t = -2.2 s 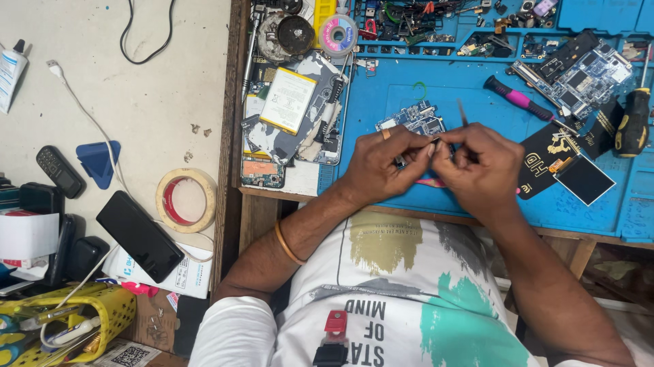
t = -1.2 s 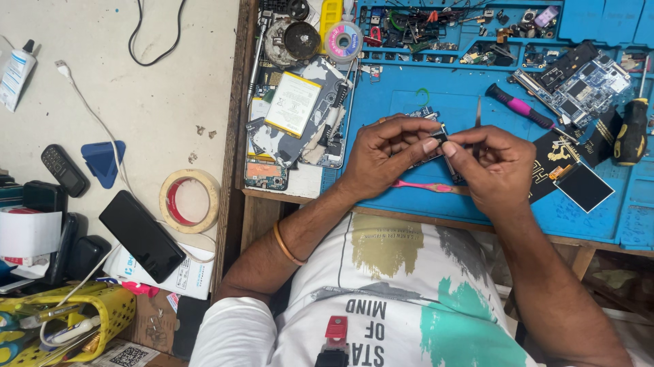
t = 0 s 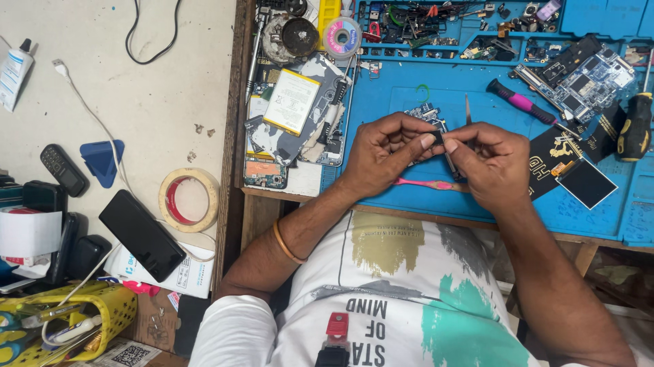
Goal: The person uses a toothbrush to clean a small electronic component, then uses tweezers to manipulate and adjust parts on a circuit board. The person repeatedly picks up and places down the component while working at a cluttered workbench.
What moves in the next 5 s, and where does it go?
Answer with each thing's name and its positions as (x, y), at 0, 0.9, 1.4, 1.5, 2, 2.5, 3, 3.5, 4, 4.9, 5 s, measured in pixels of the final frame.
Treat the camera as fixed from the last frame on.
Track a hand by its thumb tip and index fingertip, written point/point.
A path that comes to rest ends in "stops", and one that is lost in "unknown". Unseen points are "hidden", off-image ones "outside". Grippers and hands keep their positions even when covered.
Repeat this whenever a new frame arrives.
left hand: (427, 141)/(434, 129) (429, 148)/(432, 137) (427, 147)/(432, 137) (429, 149)/(433, 139) (431, 150)/(435, 140) (427, 149)/(430, 140) (429, 148)/(433, 139) (425, 141)/(437, 130) (426, 144)/(437, 132) (416, 136)/(424, 131) (413, 136)/(422, 130)

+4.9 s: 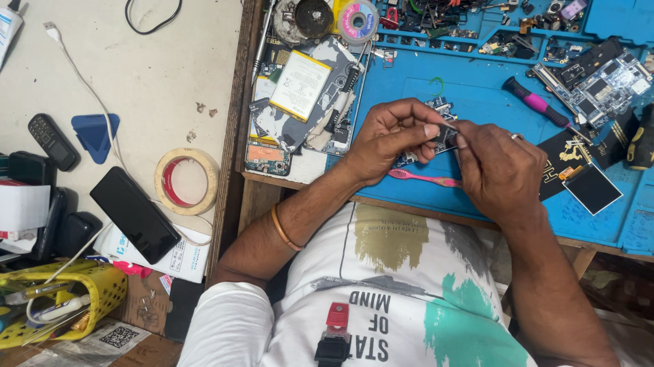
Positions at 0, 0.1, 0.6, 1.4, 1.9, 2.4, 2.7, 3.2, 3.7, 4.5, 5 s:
left hand: (430, 130)/(438, 125) (427, 130)/(436, 124) (424, 127)/(432, 123) (428, 131)/(436, 124) (433, 135)/(436, 120) (435, 137)/(437, 125) stops
right hand: (460, 134)/(460, 129) (463, 133)/(460, 125) (454, 138)/(457, 135) (458, 134)/(457, 121) (473, 128)/(458, 118) (460, 141)/(450, 110) (454, 143)/(446, 116) (455, 138)/(444, 114) (457, 138)/(445, 116) stops

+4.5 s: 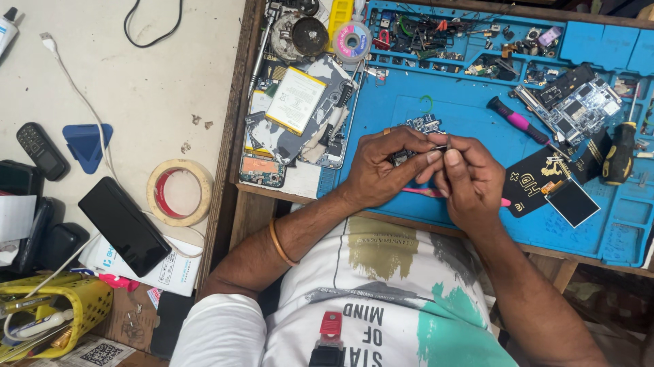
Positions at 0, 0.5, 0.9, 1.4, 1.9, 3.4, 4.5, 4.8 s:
small black chip: (440, 149) (442, 146) (435, 150) (424, 140) (430, 147) (439, 142) (435, 139) (431, 136)
left hand: (430, 158)/(430, 149) (429, 154)/(429, 144) (429, 157)/(429, 149) (418, 149)/(428, 132) (421, 150)/(437, 138) (426, 149)/(426, 139) (425, 145)/(427, 135) (422, 137)/(433, 125)
right hand: (452, 153)/(434, 138) (451, 153)/(437, 135) (441, 159)/(434, 140) (473, 146)/(461, 131) (441, 161)/(432, 149) (456, 149)/(444, 136) (453, 147)/(438, 134) (451, 148)/(438, 143)

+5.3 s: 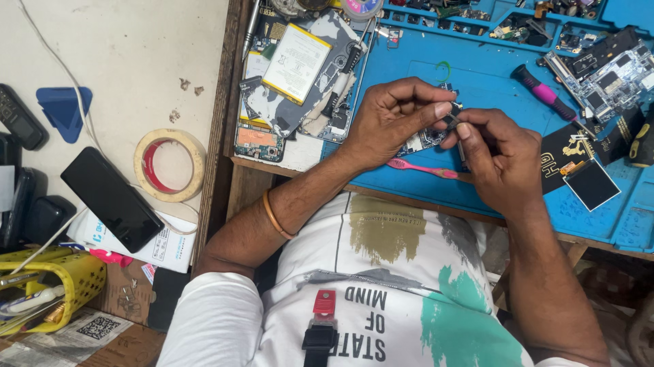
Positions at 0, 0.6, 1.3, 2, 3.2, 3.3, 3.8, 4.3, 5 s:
left hand: (438, 109)/(448, 98) (442, 116)/(449, 101) (444, 120)/(455, 104) (439, 115)/(448, 96) (442, 119)/(432, 107) (441, 116)/(434, 102) (438, 117)/(450, 91) (442, 123)/(444, 112) (442, 122)/(445, 106)
right hand: (461, 126)/(454, 120) (477, 115)/(465, 112) (463, 125)/(463, 118) (463, 132)/(463, 107) (464, 123)/(458, 115) (467, 120)/(456, 114) (477, 120)/(463, 111) (459, 126)/(458, 106) (471, 115)/(464, 97)

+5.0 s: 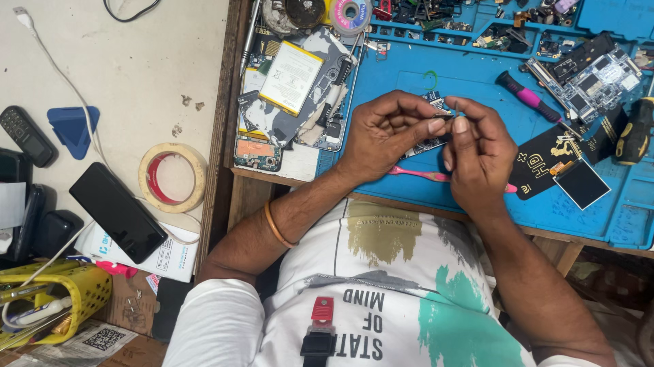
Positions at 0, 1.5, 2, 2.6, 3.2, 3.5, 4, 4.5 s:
small black chip: (448, 117) (442, 133) (443, 137) (448, 141) (451, 143) (451, 138) (453, 139) (452, 130)
left hand: (430, 128)/(432, 113) (428, 128)/(441, 118) (429, 132)/(441, 123) (431, 135)/(443, 127) (431, 154)/(446, 135) (433, 150)/(448, 124) (434, 144)/(446, 122) (433, 136)/(439, 120)
right hand: (459, 120)/(452, 104) (425, 142)/(453, 120) (426, 147)/(451, 130) (438, 141)/(458, 140) (452, 146)/(467, 151) (453, 146)/(466, 147) (444, 147)/(469, 131) (445, 142)/(468, 108)

